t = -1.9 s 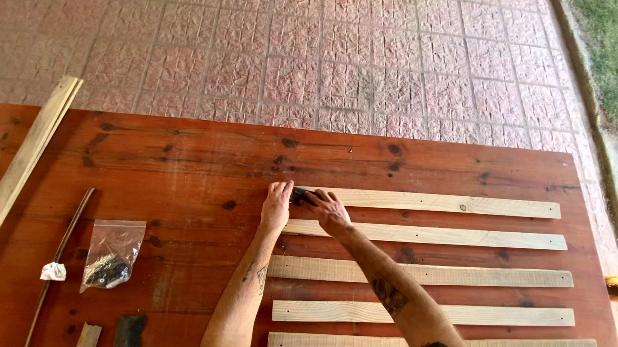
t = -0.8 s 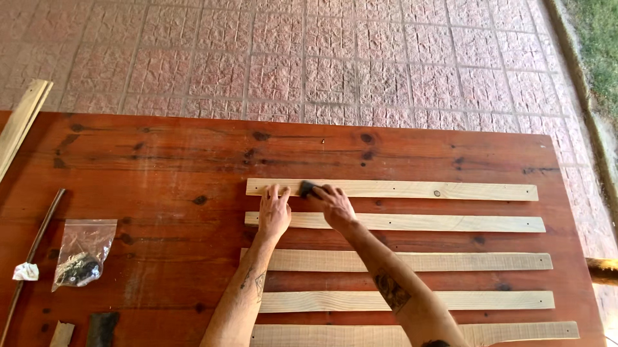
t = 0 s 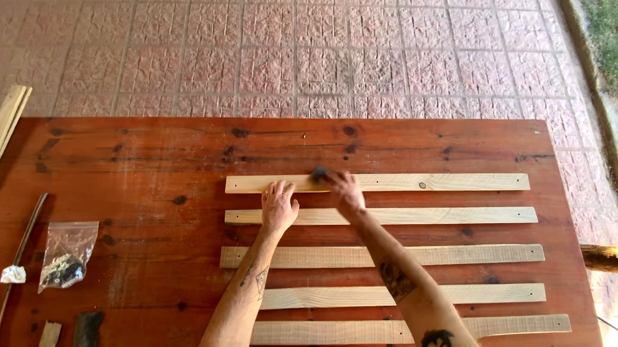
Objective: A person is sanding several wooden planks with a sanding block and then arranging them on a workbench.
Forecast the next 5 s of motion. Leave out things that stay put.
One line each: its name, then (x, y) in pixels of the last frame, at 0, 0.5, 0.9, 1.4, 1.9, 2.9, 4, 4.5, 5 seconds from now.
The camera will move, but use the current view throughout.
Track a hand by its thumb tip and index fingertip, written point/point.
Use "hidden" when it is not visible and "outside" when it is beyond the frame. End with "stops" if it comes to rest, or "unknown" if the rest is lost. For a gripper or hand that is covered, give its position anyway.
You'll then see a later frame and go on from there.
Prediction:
dark sanding block: (322, 176) (343, 174) (344, 185) (366, 180) (382, 180) (395, 181) (415, 185) (431, 181) (444, 179)
left hand: (295, 202)/(293, 186) (317, 198)/(318, 182) (333, 201)/(333, 184) (339, 204)/(344, 187) (348, 202)/(353, 186) (364, 201)/(370, 185) (389, 196)/(393, 188) (392, 202)/(395, 189) (400, 201)/(405, 188)
right hand: (335, 192)/(322, 180) (354, 189)/(341, 181) (357, 198)/(344, 193) (373, 194)/(363, 186) (391, 191)/(378, 185) (405, 197)/(392, 186) (425, 200)/(411, 193) (440, 196)/(427, 187) (451, 194)/(440, 184)

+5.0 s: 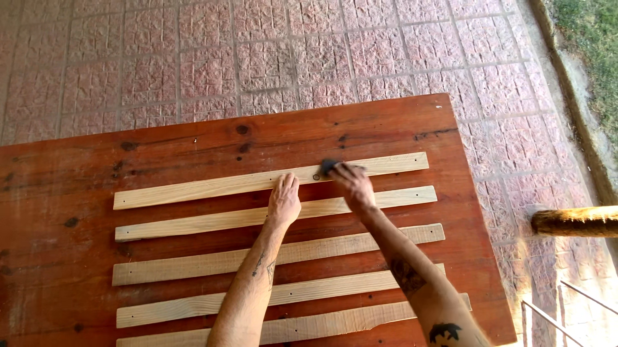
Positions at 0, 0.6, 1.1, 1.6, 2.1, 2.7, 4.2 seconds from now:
dark sanding block: (332, 168) (343, 172) (354, 173) (370, 167) (408, 154) (398, 160) (339, 228)
left hand: (294, 195)/(299, 181) (305, 190)/(308, 180) (307, 190)/(314, 178) (306, 191)/(314, 178) (305, 192)/(314, 176) (304, 193)/(313, 177) (261, 263)/(265, 243)
right hand: (342, 182)/(328, 174) (357, 187)/(339, 179) (367, 186)/(349, 179) (382, 179)/(366, 174) (417, 170)/(404, 158) (415, 179)/(397, 165) (358, 241)/(343, 235)

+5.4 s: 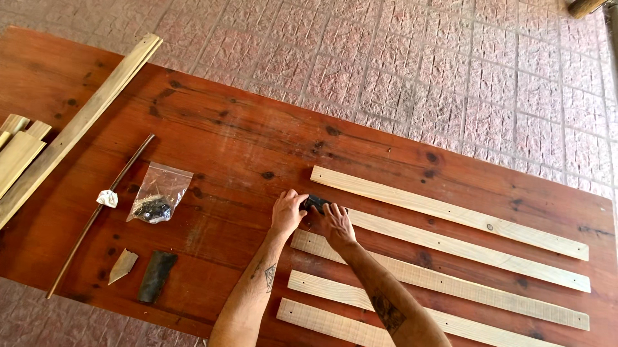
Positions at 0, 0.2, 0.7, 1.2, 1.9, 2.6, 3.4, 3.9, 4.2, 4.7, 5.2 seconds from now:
dark sanding block: (316, 204) (323, 200) (332, 206) (338, 212) (350, 213) (356, 219) (378, 219) (390, 223) (408, 222) (423, 230) (427, 229)
left hand: (306, 213)/(307, 196) (305, 213)/(306, 197) (307, 213)/(308, 198) (306, 214)/(307, 200) (316, 219)/(323, 211) (321, 218)/(328, 208) (331, 227)/(338, 213) (345, 231)/(349, 217) (351, 234)/(355, 220) (359, 238)/(362, 222) (370, 240)/(376, 221)
right hand: (324, 223)/(318, 214) (329, 218)/(319, 205) (340, 223)/(329, 211) (344, 227)/(333, 218) (355, 230)/(346, 217) (362, 236)/(351, 225) (382, 236)/(370, 222) (393, 240)/(381, 226) (412, 242)/(403, 225) (428, 250)/(418, 233) (429, 250)/(422, 241)

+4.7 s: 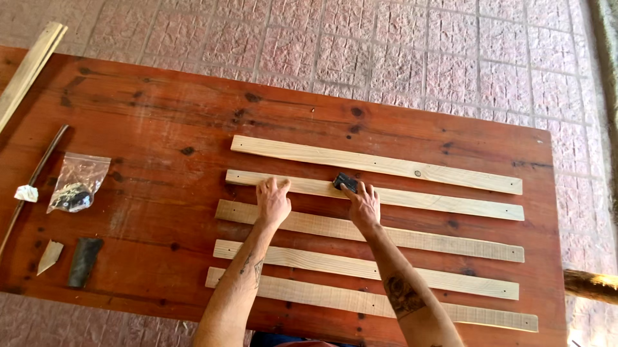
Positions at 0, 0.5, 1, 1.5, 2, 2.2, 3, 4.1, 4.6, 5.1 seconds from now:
dark sanding block: (347, 183) (350, 182) (358, 185) (383, 188) (397, 194) (396, 199) (410, 196) (437, 198) (459, 199) (458, 200)
left hand: (284, 200)/(286, 183) (294, 199)/(299, 181) (316, 210)/(327, 192) (336, 211)/(345, 195) (355, 211)/(363, 196) (361, 212)/(368, 197) (363, 213)/(375, 198) (377, 215)/(388, 200) (376, 216)/(387, 200) (384, 215)/(391, 198)
right hand: (354, 202)/(342, 187) (354, 201)/(347, 194) (362, 204)/(351, 188) (387, 208)/(377, 190) (403, 211)/(391, 199) (403, 217)/(388, 201) (415, 213)/(403, 199) (442, 217)/(429, 199) (461, 219)/(453, 199) (445, 225)/(454, 200)

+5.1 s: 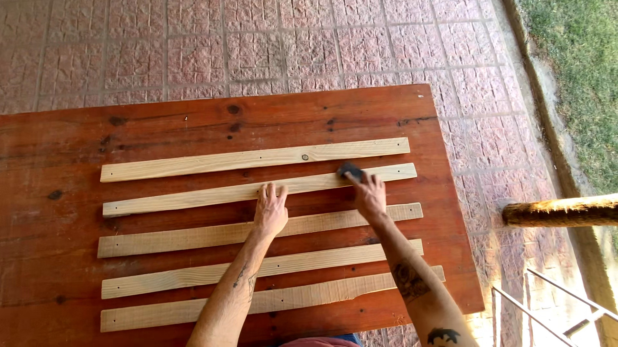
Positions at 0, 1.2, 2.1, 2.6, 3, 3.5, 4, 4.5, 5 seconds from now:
dark sanding block: (351, 173) (373, 172) (388, 176) (404, 172) (411, 167) (418, 174) (412, 192) (325, 234) (153, 252)
left hand: (280, 207)/(283, 189) (290, 206)/(297, 184) (290, 206)/(297, 184) (290, 206)/(297, 184) (290, 204)/(298, 184) (289, 205)/(297, 184) (290, 206)/(298, 182) (243, 271)/(244, 247) (125, 287)/(114, 258)
right hand: (346, 201)/(348, 175) (380, 192)/(367, 175) (398, 198)/(383, 180) (409, 191)/(400, 176) (415, 189)/(405, 168) (414, 195)/(412, 177) (418, 212)/(410, 192) (337, 249)/(320, 234) (170, 263)/(152, 259)

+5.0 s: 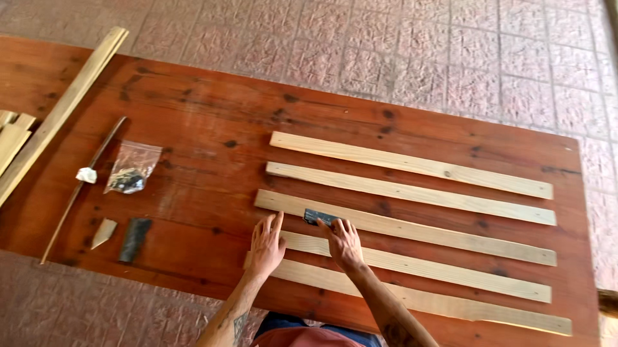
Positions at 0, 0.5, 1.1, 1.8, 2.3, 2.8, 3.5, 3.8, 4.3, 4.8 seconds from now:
dark sanding block: (320, 218) (267, 203) (269, 195) (276, 204) (287, 207) (295, 203) (318, 203) (313, 210) (326, 211) (346, 211)
left hand: (280, 240)/(281, 213) (256, 211)/(258, 190) (255, 210)/(257, 191) (257, 211)/(258, 191) (265, 213)/(269, 205) (266, 216)/(269, 206) (282, 223)/(289, 212) (282, 224)/(290, 214) (283, 226)/(289, 213) (305, 235)/(314, 219)
right hand: (331, 232)/(318, 224) (272, 216)/(261, 207) (275, 208)/(266, 199) (282, 216)/(272, 210) (294, 221)/(281, 214) (303, 220)/(289, 208) (322, 221)/(312, 207) (319, 226)/(307, 215) (330, 227)/(319, 213) (340, 236)/(340, 212)

